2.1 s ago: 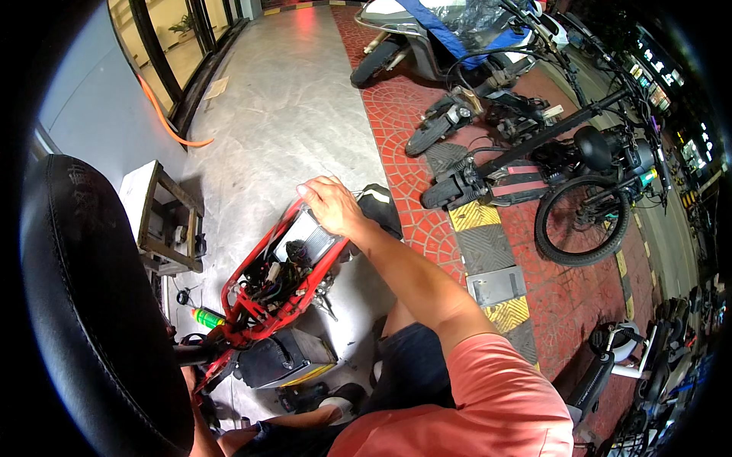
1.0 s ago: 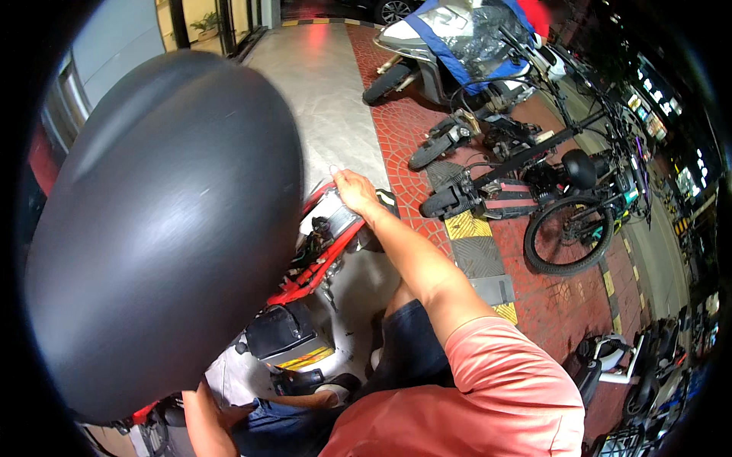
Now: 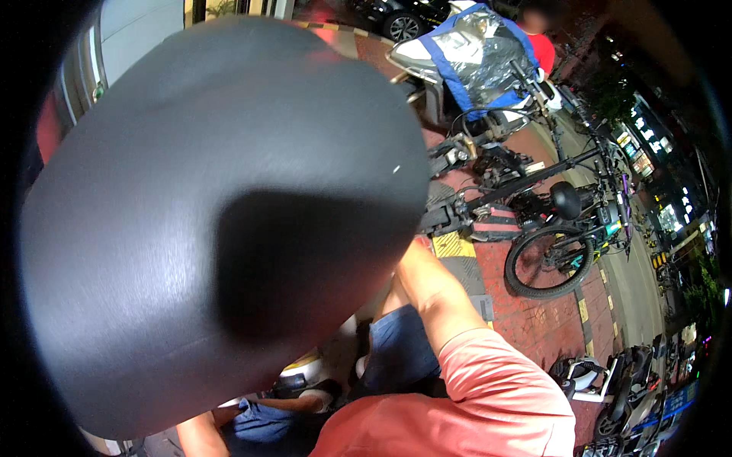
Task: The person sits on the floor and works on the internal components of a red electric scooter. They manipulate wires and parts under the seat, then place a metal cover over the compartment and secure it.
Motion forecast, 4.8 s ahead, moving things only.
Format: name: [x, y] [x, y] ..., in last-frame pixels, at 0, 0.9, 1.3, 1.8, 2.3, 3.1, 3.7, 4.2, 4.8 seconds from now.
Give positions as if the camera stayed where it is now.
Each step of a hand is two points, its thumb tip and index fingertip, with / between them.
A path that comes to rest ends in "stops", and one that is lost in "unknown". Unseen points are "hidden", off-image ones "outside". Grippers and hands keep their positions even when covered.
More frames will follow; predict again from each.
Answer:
red electric scooter with black saddle: [229, 274] [233, 274] [253, 293] [243, 315] [225, 306] [245, 301] [238, 305] [227, 309] [227, 309]
left hand: [166, 325]/[159, 312] [194, 302]/[188, 291] [191, 298]/[186, 287] [173, 287]/[168, 277] [173, 276]/[170, 267] [165, 308]/[162, 299] [158, 302]/[155, 295] [223, 342]/[223, 340] [271, 320]/[270, 322]
right hand: [348, 179]/[348, 187] [340, 180]/[343, 193] [340, 179]/[343, 190] [345, 181]/[343, 190] [341, 174]/[342, 176] [340, 179]/[347, 189] [335, 178]/[341, 190] [327, 265]/[326, 273] [281, 320]/[284, 317]

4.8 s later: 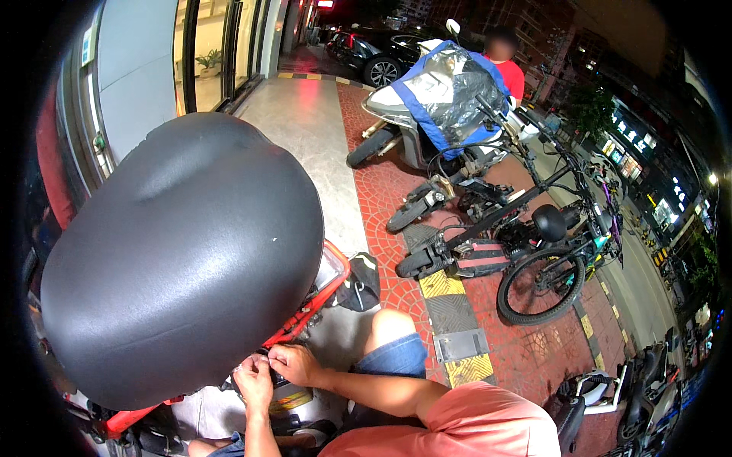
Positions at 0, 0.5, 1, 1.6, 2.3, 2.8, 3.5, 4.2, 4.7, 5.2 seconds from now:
black battery power cable: [268, 358] [267, 359] [268, 356] [269, 354] [271, 355] [286, 349] [291, 357] [297, 351] [290, 358] [293, 363]
left hand: [261, 360]/[261, 362] [263, 358]/[263, 360] [263, 357]/[264, 359] [263, 353]/[262, 354] [269, 353]/[266, 355] [275, 346]/[272, 345] [286, 352]/[274, 355] [293, 349]/[287, 352] [287, 349]/[280, 355] [285, 355]/[278, 362]
right hand: [271, 360]/[274, 357] [272, 360]/[273, 356] [274, 360]/[274, 355] [276, 370]/[286, 363] [271, 365]/[289, 366] [283, 358]/[300, 359] [295, 377]/[305, 371] [291, 370]/[303, 369] [283, 379]/[300, 376] [286, 382]/[306, 383]

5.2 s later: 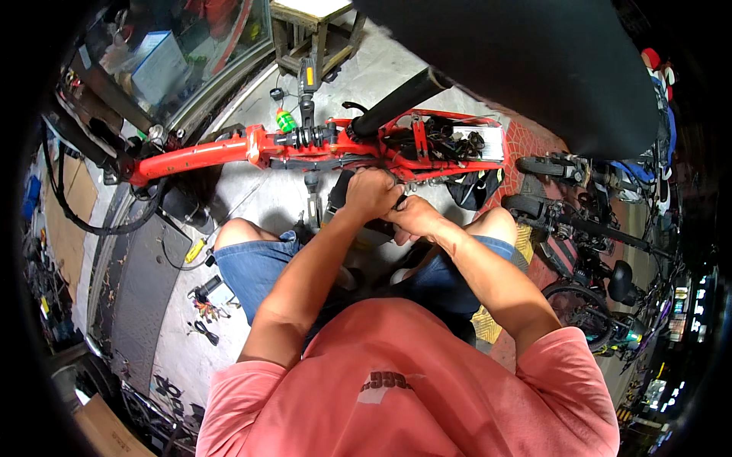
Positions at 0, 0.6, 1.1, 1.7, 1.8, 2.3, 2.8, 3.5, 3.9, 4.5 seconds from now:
red electric scooter with black saddle: [332, 145] [332, 145] [332, 149] [305, 144] [306, 143] [304, 146] [307, 144] [338, 156] stops
black battery power cable: [400, 201] [376, 188] [376, 188] [376, 188] [376, 188] [376, 188] [376, 188] hidden hidden hidden
bundle of black wires with connectors: [455, 144] [455, 144] [455, 144] [455, 144] [455, 144] [455, 144] [455, 144] [455, 144] [445, 145] [433, 142]
left hand: [399, 189]/[384, 191] [329, 189]/[324, 192] unknown
right hand: [381, 214]/[395, 226] [377, 216]/[398, 218] [408, 145]/[417, 137] [381, 121]/[398, 108] [381, 121]/[398, 109] [382, 124]/[398, 110] [385, 122]/[399, 109] [443, 182]/[441, 178] [447, 181]/[441, 176] [472, 152]/[464, 142]

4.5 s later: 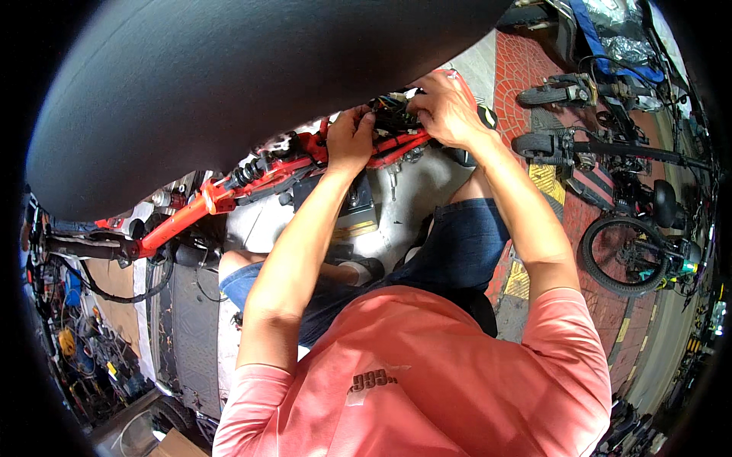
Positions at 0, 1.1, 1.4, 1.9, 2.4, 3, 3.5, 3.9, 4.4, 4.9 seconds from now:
bundle of black wires with connectors: [392, 114] [403, 116] [404, 116] [406, 119] [400, 116] [389, 125] [388, 133] [385, 135] [381, 132] [379, 113]
left hand: [370, 114]/[368, 111] [372, 122]/[373, 120] [372, 125]/[372, 112] [369, 124]/[370, 108] [369, 123]/[371, 109] [365, 127]/[368, 120] [371, 140]/[370, 132] stops
right hand: [424, 112]/[413, 104] [441, 114]/[426, 89] [443, 114]/[426, 92] [441, 119]/[434, 107] [422, 108]/[415, 98] [405, 125]/[407, 119] [398, 126]/[393, 101] [399, 119]/[386, 105] [383, 114]/[381, 108] [387, 109]/[386, 105]

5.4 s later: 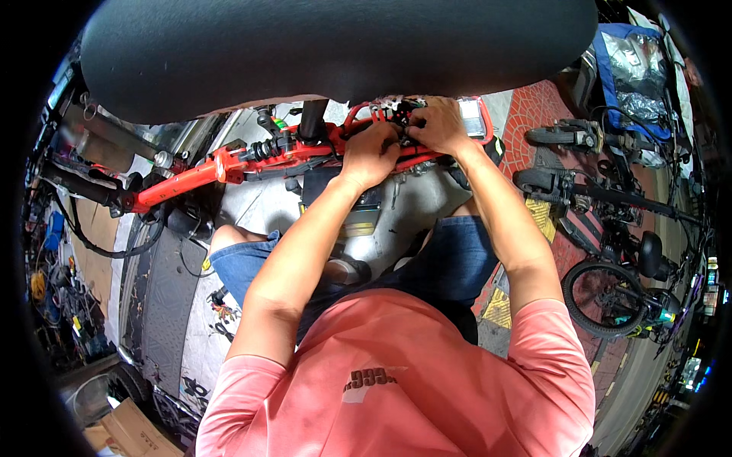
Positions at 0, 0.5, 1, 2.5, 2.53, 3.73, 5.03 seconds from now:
bundle of black wires with connectors: [403, 119] [404, 118] [411, 118] [423, 121] stops
left hand: [394, 145]/[392, 137] [399, 144]/[395, 138] [395, 120]/[395, 119] [385, 127]/[386, 120] [385, 128]/[386, 120] [394, 132]/[395, 122] [394, 118]/[392, 112]
right hand: [413, 128]/[416, 124] [418, 129]/[420, 121] [421, 130]/[425, 123] [420, 130]/[424, 123] [421, 130]/[424, 122] [413, 131]/[418, 124] [432, 115]/[432, 108]

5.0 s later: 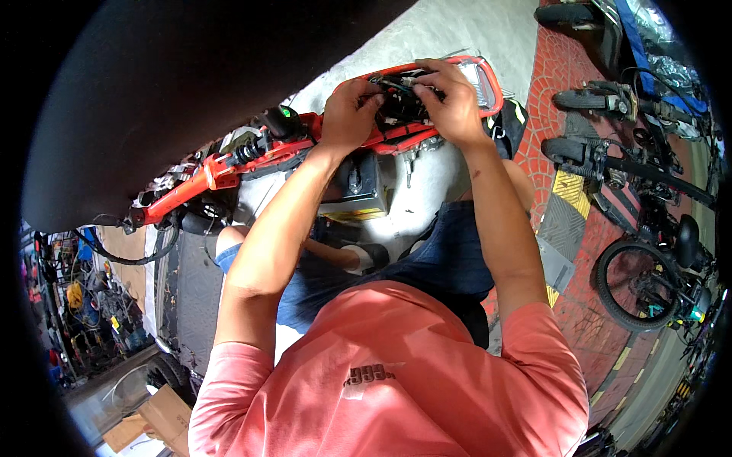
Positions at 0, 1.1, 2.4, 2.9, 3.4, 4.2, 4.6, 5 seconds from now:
red electric scooter with black saddle: [274, 152] [274, 152] [274, 152] [295, 145] [296, 143] [285, 156] [280, 156] [280, 166]
bundle of black wires with connectors: [398, 97] [412, 116] [412, 116] [412, 116] [412, 116] [412, 116] [412, 116] hidden
left hand: [380, 97]/[378, 91] [373, 83]/[373, 79] [84, 97]/[81, 86] unknown
right hand: [423, 88]/[422, 80] [427, 146]/[429, 129] [380, 84]/[392, 68] [360, 89]/[381, 68] [364, 87]/[387, 75] [363, 98]/[376, 77] [361, 101]/[384, 81] [364, 107]/[383, 80]

